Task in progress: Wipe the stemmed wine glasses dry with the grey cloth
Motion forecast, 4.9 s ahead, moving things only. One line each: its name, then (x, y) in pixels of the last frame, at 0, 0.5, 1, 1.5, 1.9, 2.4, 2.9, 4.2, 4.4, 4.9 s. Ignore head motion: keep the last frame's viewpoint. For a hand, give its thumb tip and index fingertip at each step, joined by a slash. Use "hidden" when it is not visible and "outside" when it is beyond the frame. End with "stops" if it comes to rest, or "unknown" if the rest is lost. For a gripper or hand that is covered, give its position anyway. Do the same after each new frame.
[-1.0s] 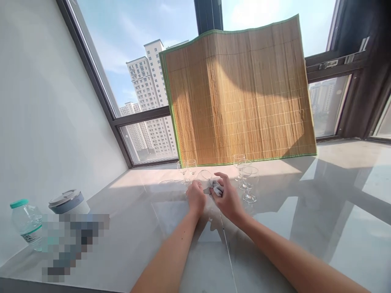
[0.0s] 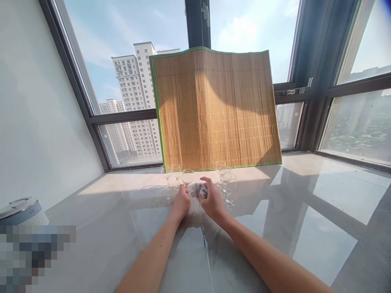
grey cloth: (200, 190) (199, 193) (199, 196) (195, 202) (194, 201) (197, 198) (200, 195) (200, 195) (199, 196) (195, 196)
clear stemmed wine glass: (189, 180) (190, 180) (194, 178) (194, 178) (195, 175) (198, 174) (201, 172) stops
clear stemmed wine glass: (177, 173) (177, 173) (177, 173) (177, 173) (177, 173) (177, 177) (177, 177) (179, 179) (182, 179) (184, 180)
left hand: (185, 194)/(187, 188) (187, 197)/(189, 194) (180, 193)/(185, 190) (181, 194)/(182, 188) (181, 195)/(182, 190) (179, 193)/(177, 190) (179, 188)/(172, 181) (181, 190)/(182, 189) stops
right hand: (201, 193)/(200, 181) (199, 196)/(198, 184) (200, 198)/(198, 187) (194, 208)/(190, 192) (193, 208)/(191, 193) (196, 203)/(195, 191) (199, 198)/(200, 193) (203, 198)/(200, 188) (202, 201)/(201, 187) (193, 199)/(194, 189)

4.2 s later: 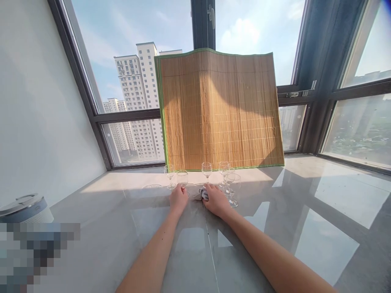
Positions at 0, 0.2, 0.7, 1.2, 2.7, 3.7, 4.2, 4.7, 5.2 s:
grey cloth: (203, 195) (203, 196) (198, 196) (197, 200) (206, 184) (199, 191) (209, 183) (200, 192) (204, 187)
clear stemmed wine glass: (183, 178) (185, 178) (187, 180) (188, 180) (195, 192) (192, 192) (197, 190) (193, 183) (197, 188)
left hand: (184, 189)/(185, 189) (180, 190)/(183, 186) (181, 190)/(184, 187) (181, 190)/(184, 187) (188, 195)/(193, 197) (189, 190)/(190, 194) (187, 193)/(194, 194) (191, 189)/(191, 183) (193, 192)/(196, 193)
right hand: (206, 199)/(204, 188) (206, 201)/(204, 187) (196, 198)/(197, 189) (196, 199)/(197, 194) (210, 187)/(208, 176) (202, 192)/(199, 181) (209, 185)/(209, 177) (201, 195)/(201, 184) (204, 190)/(204, 177)

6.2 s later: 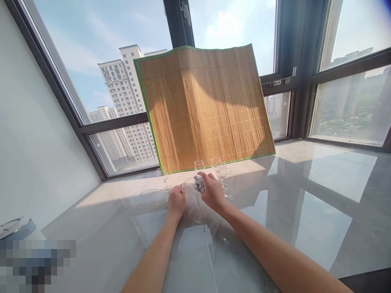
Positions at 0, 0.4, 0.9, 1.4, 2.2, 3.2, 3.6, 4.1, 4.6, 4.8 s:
grey cloth: (200, 183) (199, 186) (200, 187) (199, 186) (195, 185) (194, 185) (195, 185) (193, 193) (191, 197) (190, 198)
clear stemmed wine glass: (189, 186) (190, 190) (192, 191) (191, 190) (187, 186) (186, 188) (187, 187) (164, 180) stops
left hand: (183, 189)/(186, 189) (182, 192)/(187, 187) (186, 191)/(189, 187) (187, 191)/(189, 195) (191, 194)/(191, 198) (201, 200)/(201, 195) (187, 194)/(190, 195) (166, 190)/(166, 187) (171, 195)/(173, 190) (173, 194)/(174, 190)
right hand: (207, 191)/(198, 176) (201, 190)/(198, 175) (201, 192)/(198, 179) (194, 191)/(196, 177) (196, 189)/(195, 176) (194, 190)/(192, 177) (198, 190)/(194, 177) (194, 198)/(191, 186) (191, 203)/(190, 190) (191, 205)/(190, 190)

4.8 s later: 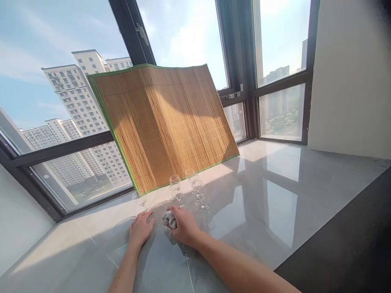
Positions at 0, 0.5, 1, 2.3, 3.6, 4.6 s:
grey cloth: (169, 220) (165, 228) (171, 226) (171, 226) (178, 215) (175, 222)
clear stemmed wine glass: (140, 201) (143, 202) (144, 200) (164, 203) (174, 225) (160, 217)
left hand: (152, 218)/(153, 212) (151, 217)/(151, 218) (151, 214)/(145, 209) (156, 212)/(158, 215) (160, 231)/(165, 233) (168, 222)/(173, 222)
right hand: (170, 227)/(167, 211) (171, 236)/(162, 220) (176, 232)/(168, 217) (173, 232)/(169, 219) (175, 219)/(175, 212) (170, 232)/(173, 220)

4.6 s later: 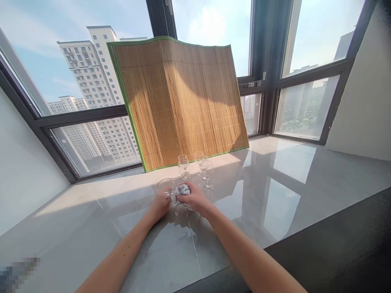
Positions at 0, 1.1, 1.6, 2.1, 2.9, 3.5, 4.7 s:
grey cloth: (182, 191) (188, 182) (184, 190) (186, 191) (207, 183) (225, 177) (229, 177)
clear stemmed wine glass: (166, 188) (175, 181) (176, 193) (178, 192) (169, 187) (178, 182) (183, 175)
left hand: (174, 193)/(178, 195) (167, 190)/(169, 192) (164, 192)/(170, 191) (169, 193)/(173, 193) (173, 193)/(177, 195) (184, 200)/(185, 193) (193, 192)/(192, 182)
right hand: (177, 198)/(180, 189) (185, 185)/(187, 176) (186, 194)/(183, 184) (185, 194)/(184, 185) (205, 185)/(206, 176) (223, 176)/(224, 171) (229, 178)/(230, 171)

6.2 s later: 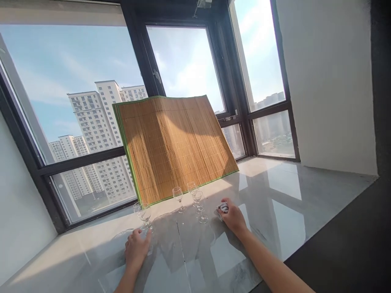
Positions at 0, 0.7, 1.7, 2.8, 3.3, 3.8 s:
clear stemmed wine glass: (198, 200) (198, 200) (199, 200) (196, 206) (195, 209) (160, 225)
left hand: (149, 231)/(141, 234) (186, 230)/(185, 231) (205, 223)/(204, 216) (203, 226)/(199, 222) (203, 225)/(203, 227) (171, 239)/(169, 246)

